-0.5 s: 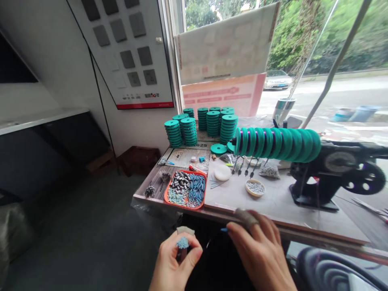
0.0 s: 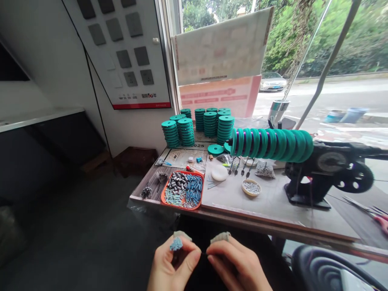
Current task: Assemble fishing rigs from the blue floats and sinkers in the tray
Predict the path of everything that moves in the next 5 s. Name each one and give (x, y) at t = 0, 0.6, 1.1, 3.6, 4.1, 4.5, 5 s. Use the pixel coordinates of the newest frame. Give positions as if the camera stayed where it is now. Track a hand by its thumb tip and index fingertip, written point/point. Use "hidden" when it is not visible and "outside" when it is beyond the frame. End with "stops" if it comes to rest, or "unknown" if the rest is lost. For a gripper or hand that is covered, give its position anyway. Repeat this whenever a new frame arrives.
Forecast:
small bundle of light-blue rig pieces: (176, 244) (152, 202) (194, 234) hidden hidden hidden hidden
large bristly bundle of grey rig pieces: (146, 192) (146, 192) (146, 192) (146, 192) (149, 197) (164, 216) (193, 239)
left hand: (208, 252)/(197, 259) (171, 204)/(168, 202) (201, 240)/(199, 242) (138, 196)/(140, 190) (147, 197)/(152, 192) (172, 225)/(172, 221) (205, 247)/(202, 249)
right hand: (213, 256)/(210, 259) (222, 261)/(218, 261) (226, 262)/(220, 261) unknown

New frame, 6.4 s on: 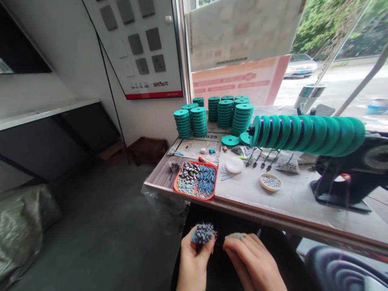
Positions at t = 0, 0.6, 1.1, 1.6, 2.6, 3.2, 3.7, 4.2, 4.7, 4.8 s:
large bristly bundle of grey rig pieces: (203, 234) (204, 229) (204, 228) (202, 229) (200, 231) (203, 236) (160, 170) (165, 170) (170, 169) (170, 169)
slim blue float: hidden hidden hidden (257, 230) hidden (248, 231) (265, 218) (256, 223) stops
left hand: (216, 232)/(207, 237) (213, 235)/(208, 244) (215, 234)/(210, 241) (213, 235)/(210, 239) (213, 235)/(210, 237) (216, 239)/(198, 230) (164, 176)/(155, 173) (184, 173)/(183, 173) (194, 170)/(193, 170) (198, 170)/(194, 170)
right hand: (233, 247)/(229, 253) (232, 247)/(226, 255) (234, 243)/(227, 250) (229, 248)/(227, 256) (237, 243)/(230, 246) (219, 250)/(218, 240) (231, 240)/(234, 245) (232, 244)/(228, 247) (236, 243)/(232, 247) (236, 243)/(232, 248)

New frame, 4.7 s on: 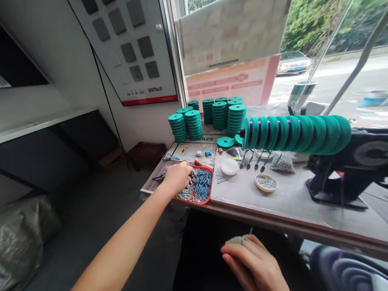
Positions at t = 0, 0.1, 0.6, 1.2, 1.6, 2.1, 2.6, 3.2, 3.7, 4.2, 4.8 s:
small bundle of light-blue rig pieces: hidden hidden hidden (199, 234) (199, 234) (198, 235) (197, 233) (199, 235) (195, 238) (196, 242) (201, 235)
slim blue float: (251, 230) (252, 231) (252, 233) (245, 232) (245, 232) (252, 235) (251, 234) (248, 234) (255, 240) stops
left hand: (189, 175)/(189, 175) (193, 175)/(190, 174) (196, 193)/(195, 191) (211, 243)/(211, 244) (212, 245)/(211, 245) (212, 245)/(210, 247) (210, 241)/(210, 245) (212, 242)/(211, 245) (220, 246)/(211, 244) (220, 245)/(211, 240) (225, 243)/(217, 240)
right hand: (231, 251)/(226, 256) (231, 251)/(227, 256) (229, 257)/(224, 255) (230, 261)/(213, 252) (228, 261)/(213, 253) (229, 255)/(221, 257) (230, 257)/(217, 252) (227, 258)/(214, 250) (227, 252)/(230, 266) (227, 253)/(227, 265) (232, 250)/(223, 243)

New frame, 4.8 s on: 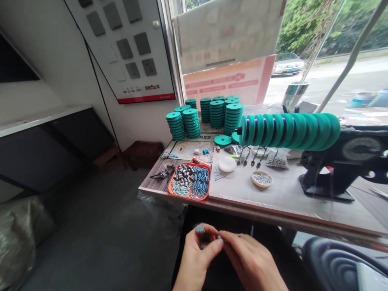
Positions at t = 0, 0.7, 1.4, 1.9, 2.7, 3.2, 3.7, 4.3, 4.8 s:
small bundle of light-blue rig pieces: (200, 230) (170, 227) (183, 223) (186, 225) (192, 228) (200, 237) (190, 235) stops
large bristly bundle of grey rig pieces: (163, 174) (163, 174) (163, 174) (176, 190) (205, 227) (212, 235) (201, 233) stops
slim blue float: (252, 230) (256, 217) (259, 205) stops
left hand: (223, 237)/(216, 234) (201, 232)/(192, 243) (199, 216)/(196, 222) (172, 164)/(163, 167) (217, 235)/(216, 234) (223, 243)/(213, 236) (216, 233)/(210, 241) stops
right hand: (230, 242)/(221, 237) (253, 202)/(243, 202) (221, 244)/(219, 249) unknown

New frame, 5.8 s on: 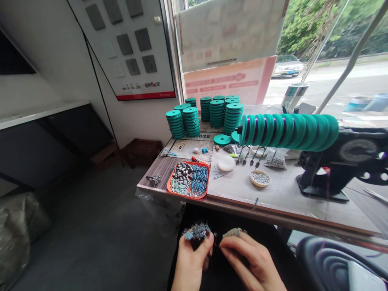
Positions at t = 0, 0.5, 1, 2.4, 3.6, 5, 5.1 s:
small bundle of light-blue rig pieces: (188, 235) (190, 240) (189, 241) hidden (204, 229) stops
large bristly bundle of grey rig pieces: (200, 232) (201, 234) (201, 235) (174, 167) (179, 170) stops
left hand: (214, 230)/(208, 240) (216, 234)/(203, 233) (217, 234)/(205, 235) (175, 172)/(173, 160) (213, 236)/(211, 241) (214, 232)/(208, 240) (214, 233)/(208, 240)
right hand: (225, 249)/(221, 252) (233, 243)/(230, 244) (232, 243)/(227, 242) (226, 242)/(223, 243) (228, 244)/(221, 245) (227, 246)/(220, 251) (227, 247)/(220, 251)

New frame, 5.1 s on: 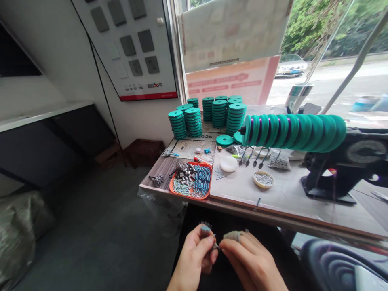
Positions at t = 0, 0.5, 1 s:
right hand: (230, 248)/(223, 252) (235, 240)/(228, 243) (226, 252)/(226, 257)

